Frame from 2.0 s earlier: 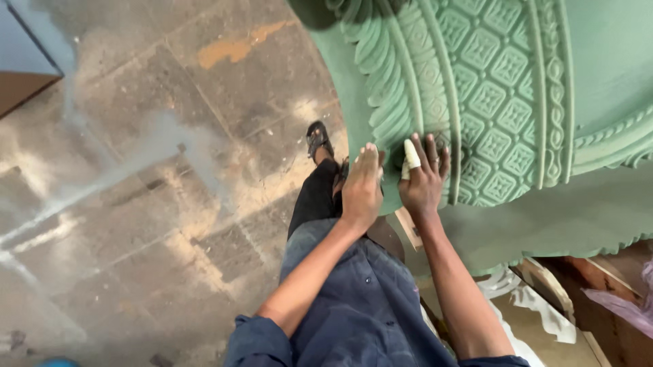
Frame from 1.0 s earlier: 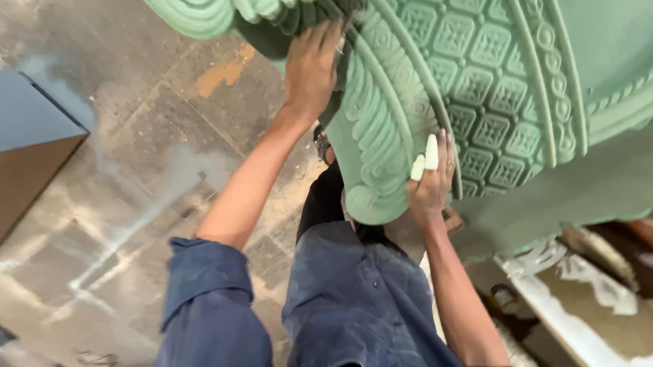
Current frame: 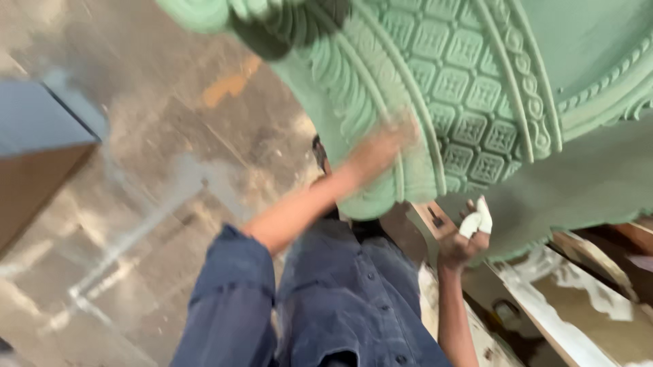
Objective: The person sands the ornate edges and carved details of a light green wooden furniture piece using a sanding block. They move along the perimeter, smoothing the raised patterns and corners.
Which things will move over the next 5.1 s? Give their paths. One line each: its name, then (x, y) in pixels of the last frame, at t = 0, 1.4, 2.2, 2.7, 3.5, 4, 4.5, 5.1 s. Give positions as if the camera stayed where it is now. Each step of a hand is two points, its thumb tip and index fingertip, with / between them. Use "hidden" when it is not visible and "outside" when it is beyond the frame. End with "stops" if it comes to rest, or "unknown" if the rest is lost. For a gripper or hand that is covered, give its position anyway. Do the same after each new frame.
reddish-brown sandpaper piece: hidden (362, 223) (254, 213) (193, 71) (199, 52) outside (240, 74) outside
left hand: (383, 135)/(404, 126) (355, 238)/(363, 216) (233, 194)/(239, 180) (136, 31)/(145, 17) outside outside (160, 45)/outside (132, 79)/(136, 58)
right hand: (478, 215)/(479, 198) (379, 210)/(370, 202) (252, 193)/(262, 182) (196, 43)/(202, 60) (203, 13)/(204, 31) outside/(228, 0) (234, 58)/(244, 53) (188, 18)/outside

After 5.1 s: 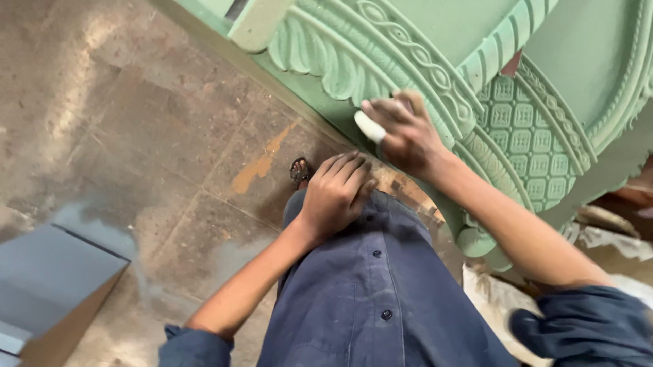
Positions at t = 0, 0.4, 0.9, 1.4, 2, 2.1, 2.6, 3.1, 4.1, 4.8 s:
reddish-brown sandpaper piece: (398, 105) (405, 114) (391, 126) (372, 100) (363, 90) (355, 67) (399, 120) (412, 139) (337, 76) (388, 149)
left hand: (373, 184)/(366, 168) (360, 197)/(350, 190) (385, 219)/(374, 217) (386, 216)/(376, 218) (391, 223)/(382, 228) (390, 224)/(381, 230) (396, 223)/(384, 223) (405, 130)/(398, 122) (336, 55)/(321, 55) (393, 143)/(385, 134)
right hand: (389, 128)/(364, 116) (411, 133)/(388, 131) (396, 134)/(374, 142) (377, 114)/(365, 116) (372, 104)/(347, 107) (373, 104)/(349, 106) (416, 120)/(388, 117) (424, 143)/(416, 123) (420, 119)/(428, 98) (402, 145)/(403, 137)

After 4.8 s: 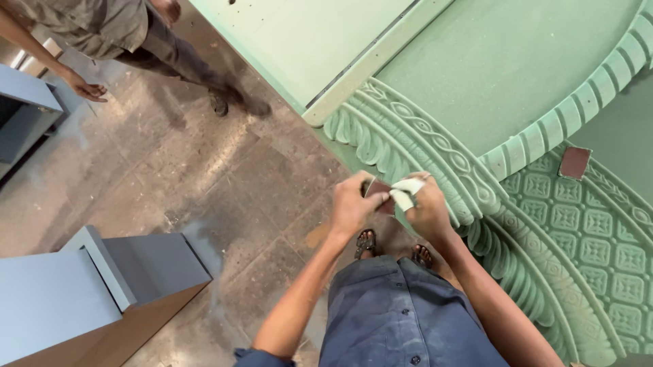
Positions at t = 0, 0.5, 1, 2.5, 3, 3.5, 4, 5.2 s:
reddish-brown sandpaper piece: (381, 196) (337, 126) hidden (321, 126) (452, 199) (480, 187) (439, 146) (507, 247)
left hand: (385, 191)/(380, 183) (356, 133)/(344, 139) (345, 120)/(332, 119) (343, 135)/(335, 131) (428, 233)/(437, 199) (440, 191)/(437, 169) (429, 182)/(424, 161) (427, 196)/(436, 173)
right hand: (395, 196)/(395, 188) (392, 191)/(392, 185) (390, 192)/(390, 186) (390, 187)/(395, 180) (444, 209)/(444, 201) (487, 195)/(490, 191) (444, 148)/(443, 141) (503, 246)/(503, 236)

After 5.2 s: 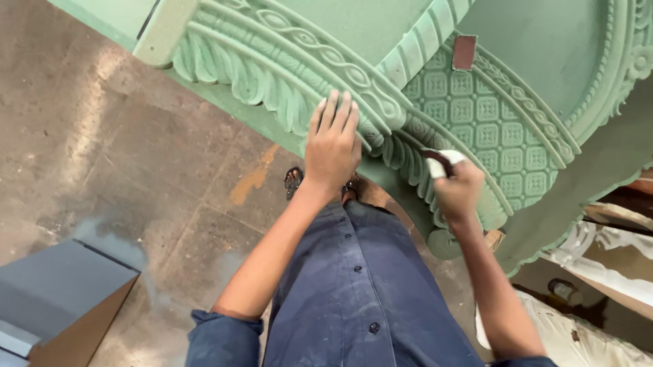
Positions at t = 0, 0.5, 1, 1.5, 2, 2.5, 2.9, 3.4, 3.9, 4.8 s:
reddish-brown sandpaper piece: (437, 160) (355, 98) (404, 141) (366, 148) (353, 114) (353, 127) (366, 152) (427, 242) (481, 199) hidden
left hand: (348, 137)/(349, 108) (342, 146)/(348, 123) (340, 143)/(345, 125) (329, 137)/(333, 117) (295, 121)/(288, 96) (298, 124)/(289, 97) (340, 141)/(327, 107) (384, 174)/(376, 120) (395, 167)/(395, 120) (439, 147)/(441, 125)
right hand: (433, 160)/(431, 150) (365, 116)/(360, 104) (400, 140)/(402, 134) (359, 168)/(364, 138) (334, 149)/(356, 106) (346, 158)/(354, 113) (372, 179)/(373, 153) (428, 257)/(437, 242) (472, 217)/(484, 197) (487, 178)/(519, 175)

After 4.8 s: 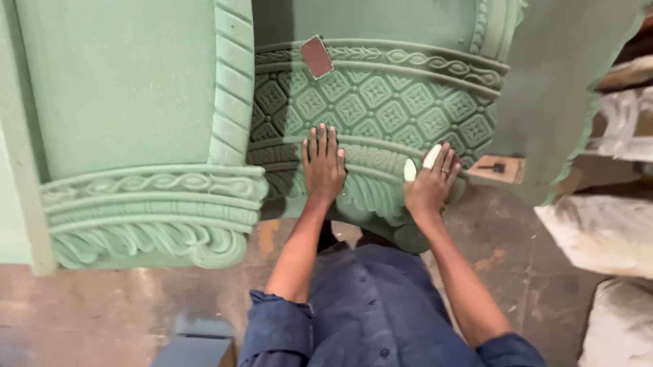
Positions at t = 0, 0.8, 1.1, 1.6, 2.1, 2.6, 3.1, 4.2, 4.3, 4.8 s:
reddish-brown sandpaper piece: hidden (363, 110) hidden hidden hidden (389, 194) (390, 185) (420, 94) stops
left hand: (338, 164)/(329, 142) (338, 158)/(332, 137) (338, 158)/(331, 137) (336, 160)/(329, 139) (335, 164)/(327, 142) (332, 165)/(324, 144) (353, 151)/(337, 133) (414, 105)/(405, 84) (413, 106)/(404, 86) (409, 110)/(400, 90)
right hand: (407, 163)/(438, 143) (358, 137)/(362, 113) (412, 154)/(411, 148) (393, 168)/(393, 160) (385, 189)/(380, 175) (402, 210)/(393, 193) (404, 196)/(398, 186) (418, 101)/(431, 79) stops

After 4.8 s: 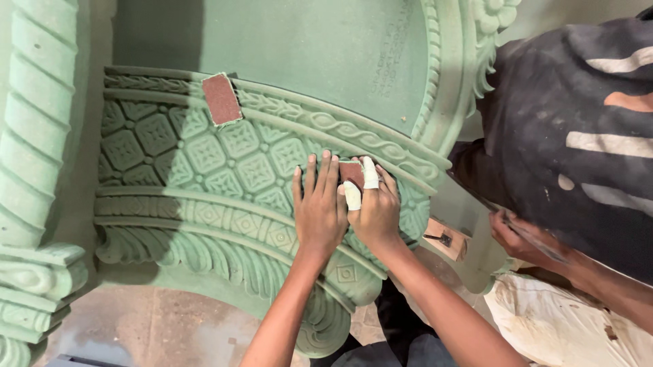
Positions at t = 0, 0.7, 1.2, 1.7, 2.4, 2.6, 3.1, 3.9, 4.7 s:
reddish-brown sandpaper piece: (351, 173) (350, 174) (352, 173) (352, 174) (365, 180) (366, 181) (398, 2) hidden hidden
left hand: (337, 189)/(330, 161) (340, 186)/(332, 157) (339, 187)/(332, 158) (341, 186)/(333, 157) (351, 191)/(340, 163) (357, 186)/(343, 160) (364, 182)/(351, 159) (379, 180)/(367, 159) (484, 123)/(454, 130)
right hand: (347, 183)/(365, 156) (348, 183)/(365, 157) (348, 183)/(366, 156) (348, 184)/(365, 158) (356, 186)/(374, 162) (371, 181)/(377, 161) (431, 7)/(407, 4) (484, 100)/(457, 110) (500, 72)/(492, 77)

